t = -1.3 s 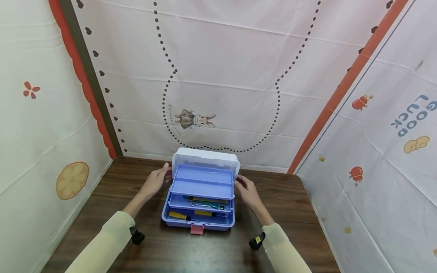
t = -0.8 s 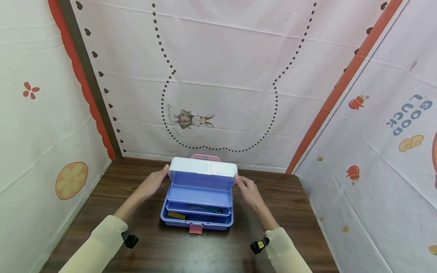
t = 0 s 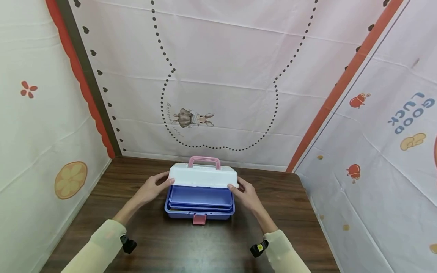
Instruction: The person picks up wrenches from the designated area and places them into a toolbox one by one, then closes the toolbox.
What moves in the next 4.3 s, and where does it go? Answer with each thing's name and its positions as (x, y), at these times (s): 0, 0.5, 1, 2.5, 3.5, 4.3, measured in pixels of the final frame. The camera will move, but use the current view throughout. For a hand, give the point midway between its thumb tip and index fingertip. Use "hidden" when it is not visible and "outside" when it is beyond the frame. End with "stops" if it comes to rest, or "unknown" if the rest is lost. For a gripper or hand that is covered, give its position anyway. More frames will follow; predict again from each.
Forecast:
left hand: (168, 176) (172, 178) (173, 184) (172, 175) stops
right hand: (228, 181) (227, 185) (225, 189) (202, 209) (201, 211) (201, 205)

